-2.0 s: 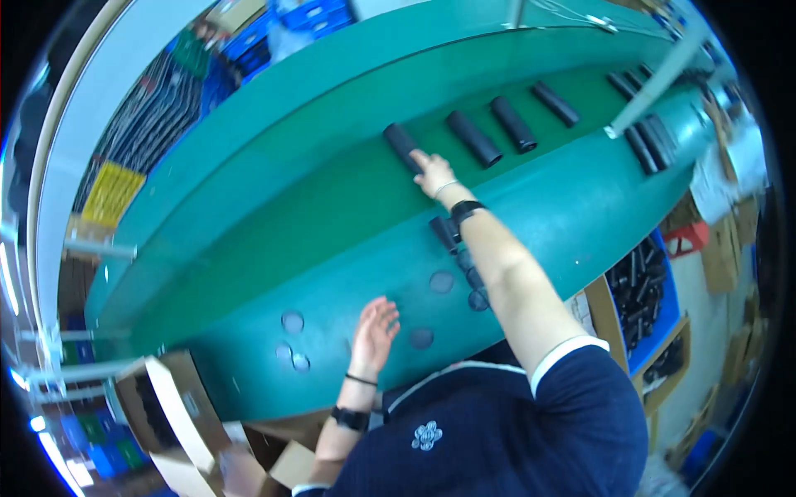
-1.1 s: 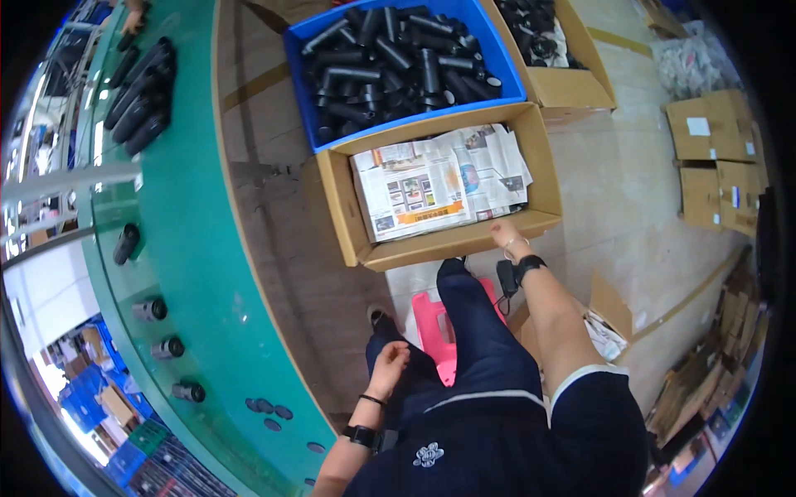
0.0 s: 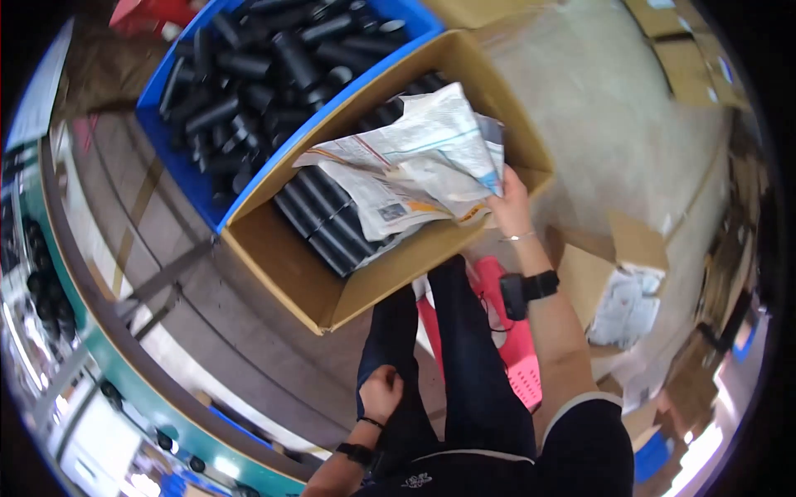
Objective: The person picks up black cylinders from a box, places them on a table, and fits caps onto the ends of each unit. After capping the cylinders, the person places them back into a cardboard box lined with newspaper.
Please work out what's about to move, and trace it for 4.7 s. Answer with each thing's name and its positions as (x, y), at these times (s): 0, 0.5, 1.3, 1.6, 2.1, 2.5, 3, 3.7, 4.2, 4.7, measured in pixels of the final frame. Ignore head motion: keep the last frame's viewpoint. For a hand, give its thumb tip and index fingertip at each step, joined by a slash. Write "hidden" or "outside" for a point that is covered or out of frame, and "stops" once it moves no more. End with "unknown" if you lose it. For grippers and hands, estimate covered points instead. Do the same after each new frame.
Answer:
newspaper sheet: (417, 162) (662, 317) (635, 301) (615, 296) (630, 300) (630, 300) hidden hidden hidden hidden
bunch of black cylinders: hidden (418, 189) (418, 189) (418, 189) (418, 189) (418, 189) (418, 189) (394, 206) stops
left hand: (395, 375)/(391, 370) (382, 347)/(381, 347) (446, 322)/(443, 320) (460, 323)/(458, 322) (457, 321)/(454, 320) (434, 288)/(432, 287) (347, 247)/(347, 245) (344, 234)/(325, 241) (353, 223)/(348, 226) (357, 218)/(356, 221)
right hand: (485, 188)/(487, 170) (674, 374)/(675, 378) (617, 327)/(633, 314) (591, 312)/(601, 295) (576, 299)/(586, 284) (594, 296)/(597, 280) (471, 156)/(473, 152) (446, 163)/(448, 140) (446, 158)/(447, 148) (439, 177)/(436, 155)

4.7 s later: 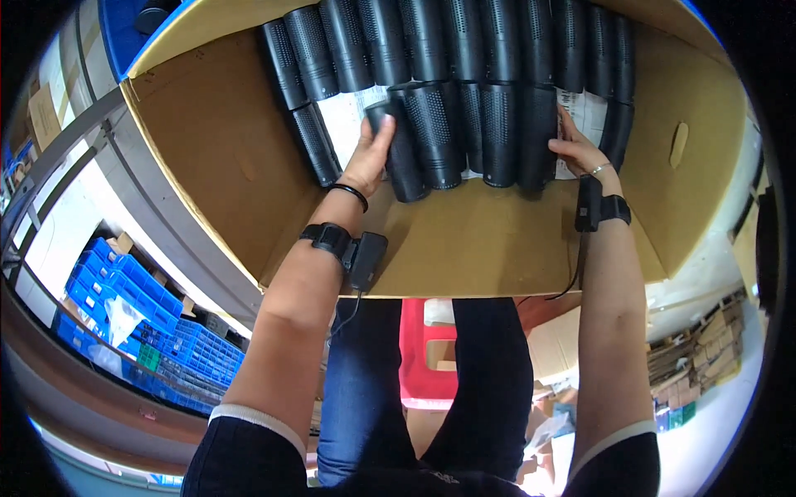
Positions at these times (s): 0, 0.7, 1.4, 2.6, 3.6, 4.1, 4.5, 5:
bunch of black cylinders: (465, 137) (474, 138) (454, 143) (459, 132) (501, 210) outside (157, 451) (165, 407)
left hand: (390, 117)/(382, 113) (411, 125)/(433, 122) (382, 128)/(409, 123) (394, 128)/(421, 126) (355, 331)/(417, 251) outside outside/(166, 470) (182, 470)/(173, 447)
right hand: (545, 139)/(549, 101) (531, 140)/(520, 113) (518, 133)/(495, 111) (503, 124)/(484, 118) (559, 245)/(538, 210) outside outside/(152, 476) (130, 450)/(141, 427)

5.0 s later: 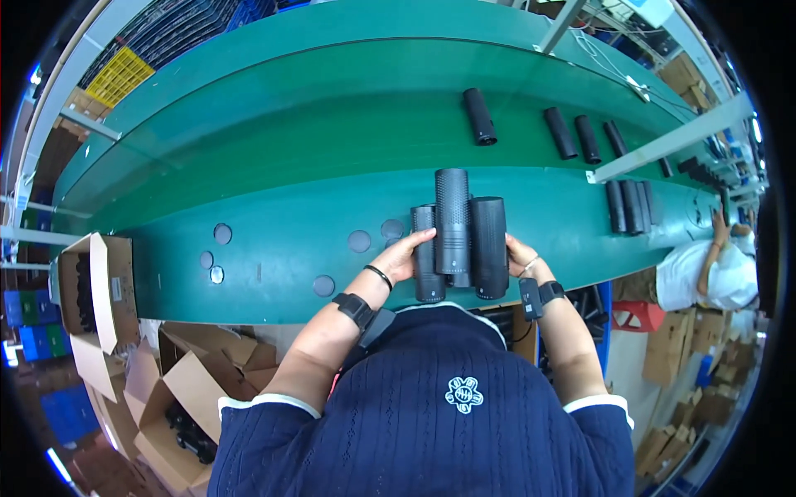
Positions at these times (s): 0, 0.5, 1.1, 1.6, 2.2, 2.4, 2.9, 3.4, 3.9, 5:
bunch of black cylinders: (458, 242) (450, 222) (440, 226) stops
black cylinder: hidden hidden (392, 176) (399, 168) (389, 192) (401, 183) (388, 197) (318, 242) (301, 227) (443, 126)
black cylinder: hidden hidden (384, 240) (382, 253) (382, 253) (321, 263) (365, 240) (317, 207) hidden (352, 240)
left hand: (433, 232)/(441, 228) (394, 240)/(400, 235) (390, 229)/(363, 222) (399, 180)/(366, 160) (379, 218)/(366, 177) (321, 248)/(285, 234) (374, 237)/(341, 213) (349, 244)/(333, 203) (340, 234)/(338, 196) (366, 234)/(347, 210)
right hand: (501, 233)/(482, 235) (495, 228)/(485, 213) (515, 212)/(525, 197) (522, 211)/(537, 193) (401, 205)/(404, 162) (412, 187)/(416, 149) (396, 209)/(398, 165) (356, 230)/(338, 205) (361, 231)/(339, 189) (451, 145)/(463, 126)

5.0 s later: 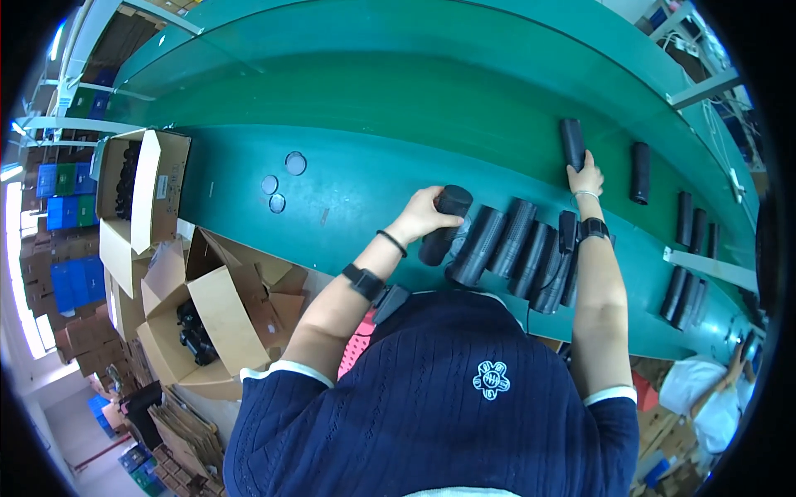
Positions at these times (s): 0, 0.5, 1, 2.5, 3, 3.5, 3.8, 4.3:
black cylinder: (573, 147) (586, 157) stops
black cylinder: (444, 225) (462, 244) (478, 210) (555, 125) stops
black cylinder: (476, 246) (476, 246) (476, 246) (525, 151) (514, 121) (522, 115) stops
black cylinder: (512, 237) (512, 237) (512, 237) (498, 230) (460, 197) (450, 185) (454, 185) (480, 112)
left hand: (460, 223)/(448, 188) (474, 256)/(480, 215) (459, 231)/(474, 193) (511, 212)/(486, 181) (480, 203)/(475, 169) (460, 211)/(464, 162) (441, 210)/(461, 170) (448, 184)/(450, 164)
right hand: (568, 163)/(586, 150) (467, 230)/(462, 191) (511, 222)/(508, 185) (532, 189)/(550, 155) (521, 156)/(540, 131) (475, 203)/(472, 153) (490, 200)/(487, 163) (489, 141)/(509, 122)

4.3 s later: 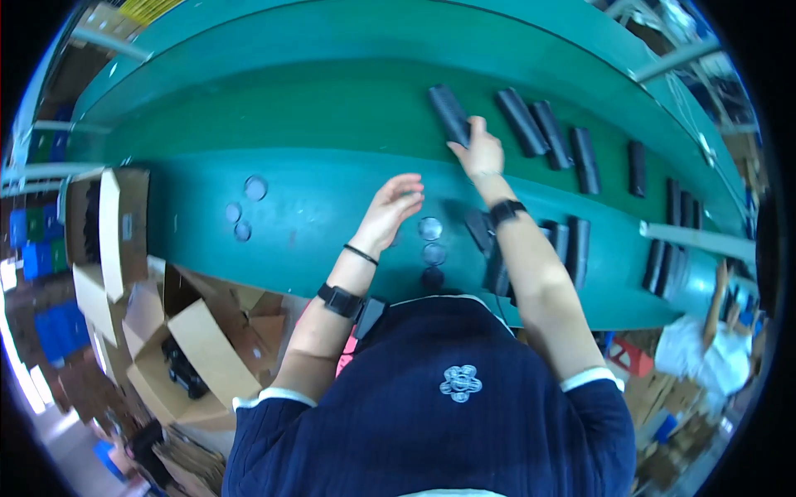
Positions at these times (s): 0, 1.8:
black cylinder: (450, 117) (510, 118)
left hand: (423, 195)/(422, 174) (405, 234)/(409, 188)
right hand: (460, 145)/(479, 123) (459, 238)/(472, 197)

